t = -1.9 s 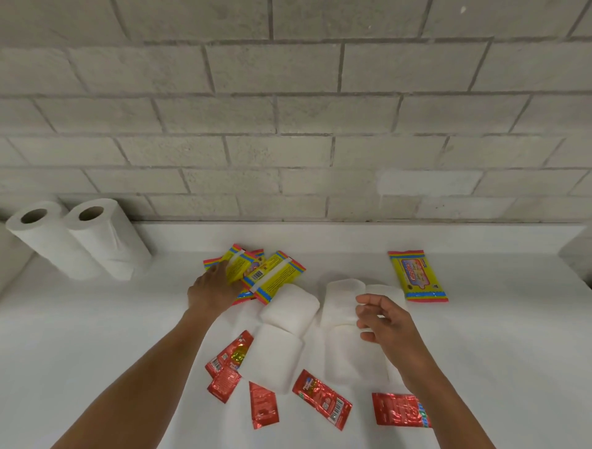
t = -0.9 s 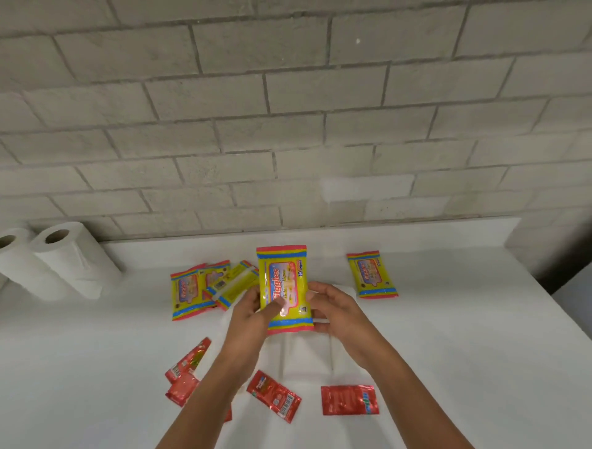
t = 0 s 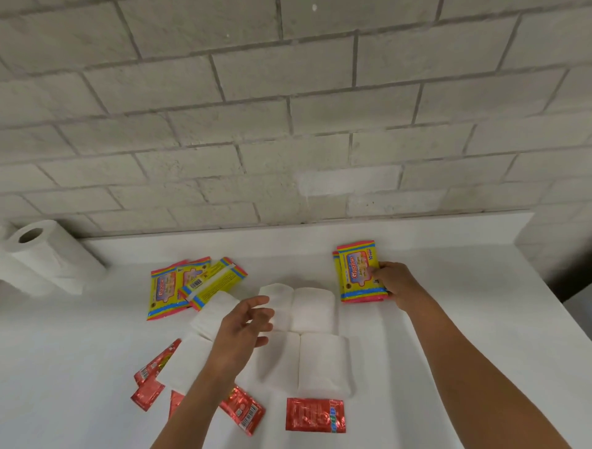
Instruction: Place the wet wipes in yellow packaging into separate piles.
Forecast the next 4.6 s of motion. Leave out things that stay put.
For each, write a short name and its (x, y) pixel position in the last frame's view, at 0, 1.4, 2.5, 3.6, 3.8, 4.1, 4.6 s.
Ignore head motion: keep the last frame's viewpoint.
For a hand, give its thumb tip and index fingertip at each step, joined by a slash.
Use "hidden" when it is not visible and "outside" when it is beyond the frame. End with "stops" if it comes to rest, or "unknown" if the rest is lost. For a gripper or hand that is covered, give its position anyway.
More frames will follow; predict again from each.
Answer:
yellow wet wipes pack: (359, 270) (330, 272) (335, 280) hidden hidden hidden hidden
yellow wet wipes pack: (214, 282) (228, 274) (231, 284) (360, 269) (361, 268) (360, 270) (358, 266)
left hand: (263, 312)/(269, 300) (234, 292)/(217, 268) (209, 276)/(216, 268) (264, 306)/(272, 296) (252, 301)/(259, 291) (224, 285)/(225, 278) (206, 281)/(178, 272)
right hand: (369, 277)/(365, 271) (335, 285)/(340, 277) (281, 299)/(277, 297) (374, 275)/(367, 271) (374, 268)/(373, 270) (371, 271)/(374, 277) (348, 272)/(357, 260)

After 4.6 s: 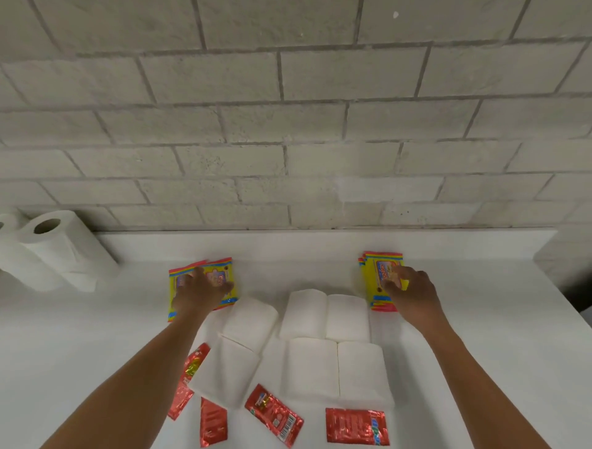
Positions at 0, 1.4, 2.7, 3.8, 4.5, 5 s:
yellow wet wipes pack: (218, 280) (372, 291) (425, 282) stops
yellow wet wipes pack: (182, 285) (182, 285) (182, 285) (188, 286) (262, 253) (387, 298)
left hand: (232, 283)/(201, 273) (371, 298)/(358, 284) (253, 280)/(254, 272) (212, 299)/(167, 281) (259, 256)/(243, 219) (408, 293)/(405, 269)
right hand: (385, 282)/(392, 269) (384, 293)/(376, 280) (431, 279)/(446, 288) (375, 288)/(383, 283) (351, 284)/(357, 263) (403, 296)/(393, 279)

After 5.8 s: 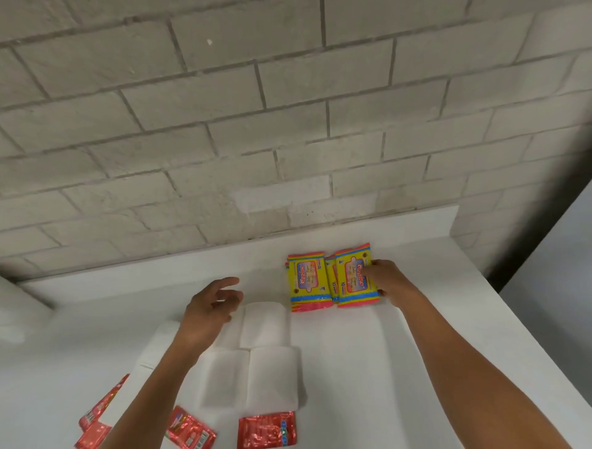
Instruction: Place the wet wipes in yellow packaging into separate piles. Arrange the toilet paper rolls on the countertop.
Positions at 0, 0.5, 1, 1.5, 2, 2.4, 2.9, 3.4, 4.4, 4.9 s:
yellow wet wipes pack: (354, 275) (348, 275) (341, 275) (347, 275) stops
white toilet paper roll: (162, 343) (162, 343) (162, 343) (162, 343) (166, 344) (160, 341) (108, 331) (51, 321) (68, 300) (71, 308)
left hand: (239, 296)/(240, 281) (204, 304)/(209, 289) (160, 319)/(163, 306) (145, 337)/(139, 323) (146, 336)/(147, 323) (131, 338)/(134, 323) (94, 341)/(91, 305) (51, 323)/(38, 311) (80, 308)/(55, 304) (79, 333)/(48, 324)
right hand: (364, 275)/(357, 274) (353, 272)/(358, 274) (342, 266)/(346, 259) (237, 311)/(240, 296) (160, 344)/(185, 320) (151, 341)/(192, 316) (93, 339)/(123, 297) (81, 330)/(99, 299) (124, 373)/(151, 345) (115, 387)/(157, 359)

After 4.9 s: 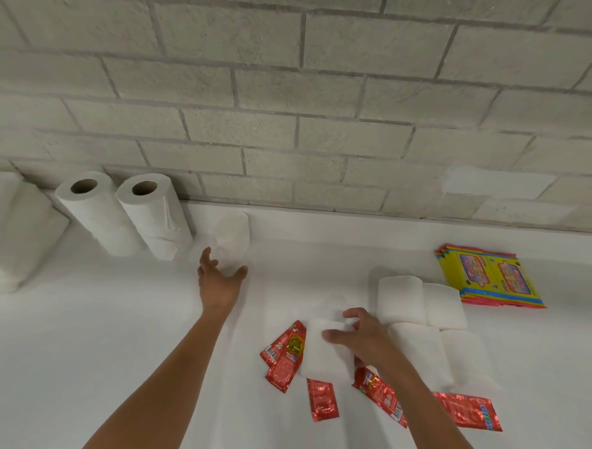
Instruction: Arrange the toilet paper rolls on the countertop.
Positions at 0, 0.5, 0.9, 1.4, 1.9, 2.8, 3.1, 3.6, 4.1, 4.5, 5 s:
white toilet paper roll: (327, 350) (330, 337) (319, 316) (239, 220) (229, 203) stops
white toilet paper roll: (401, 299) (401, 299) (401, 299) (401, 299) (393, 297) (374, 301) (360, 301) (348, 318) (301, 274) (278, 245) (273, 237)
left hand: (248, 267)/(211, 250) (288, 312)/(275, 284) (325, 332)/(299, 284) (255, 236)/(223, 217) (244, 216)/(211, 205) (305, 299)/(273, 265) (353, 324)/(321, 281) (357, 335)/(333, 295) (311, 288)/(289, 262) (291, 256)/(265, 240) (284, 249)/(257, 238)
right hand: (320, 333)/(340, 315) (323, 328)/(336, 293) (324, 328)/(325, 277) (383, 284)/(389, 264) (388, 290)/(410, 271) (371, 302)/(381, 263) (360, 308)/(367, 260) (360, 333)/(355, 279) (394, 291)/(397, 266) (433, 287)/(440, 268) (426, 305)/(451, 284)

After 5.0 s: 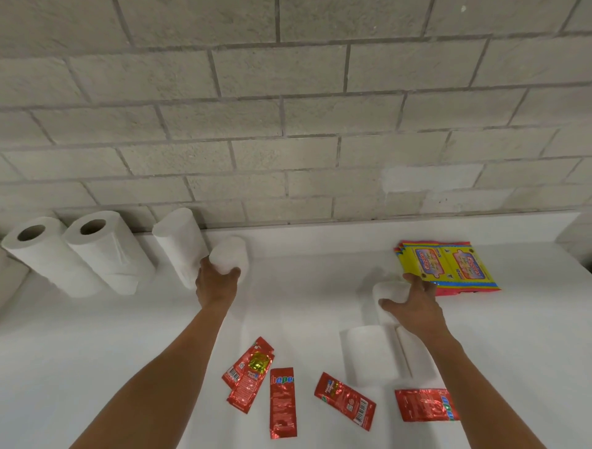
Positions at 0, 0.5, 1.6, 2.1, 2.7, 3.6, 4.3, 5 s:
white toilet paper roll: (391, 300) (389, 296) (256, 315) (202, 241) (218, 229) stops
white toilet paper roll: (370, 354) (370, 354) (370, 354) (370, 354) (370, 354) (366, 354) (361, 353) (331, 336)
left hand: (240, 268)/(214, 260) (248, 273)/(216, 268) (276, 324)/(263, 304) (227, 255)/(198, 244) (234, 242)/(206, 233) (230, 240)/(207, 236) (234, 252)/(200, 240) (312, 324)/(287, 286)
right hand: (380, 303)/(404, 279) (379, 307)/(406, 275) (279, 307)/(285, 267) (325, 298)/(325, 279) (362, 325)/(364, 302) (354, 345)/(377, 316) (355, 349)/(371, 315) (334, 327)/(342, 283)

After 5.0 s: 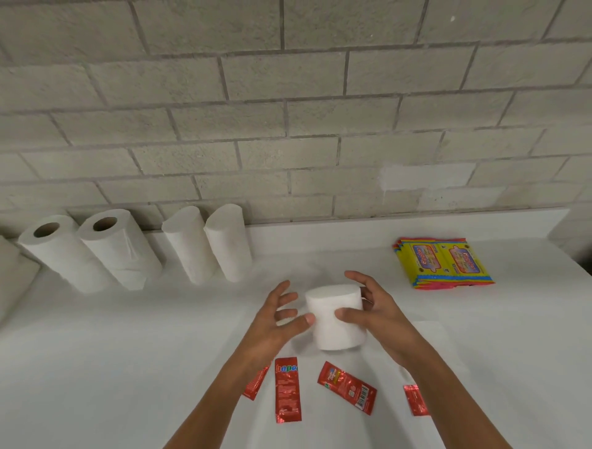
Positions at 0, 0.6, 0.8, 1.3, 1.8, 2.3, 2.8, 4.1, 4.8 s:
white toilet paper roll: (335, 317) (314, 293) (289, 265) (273, 250) (272, 252) (275, 257) stops
white toilet paper roll: (433, 344) (433, 344) (433, 344) (433, 344) (433, 344) (426, 332) (351, 331) (270, 223) (268, 225)
left hand: (316, 312)/(292, 278) (314, 303)/(297, 279) (293, 279)/(273, 261) (279, 266)/(258, 256) (285, 279)/(256, 262) (292, 299)/(266, 278) (346, 330)/(343, 334) (280, 233)/(251, 222) (281, 259)/(250, 246)
right hand: (337, 315)/(344, 274) (342, 301)/(347, 265) (358, 297)/(362, 269) (397, 306)/(402, 283) (403, 334)/(420, 302) (402, 346)/(420, 309) (329, 347)/(339, 283) (369, 327)/(386, 291) (381, 330)/(393, 296)

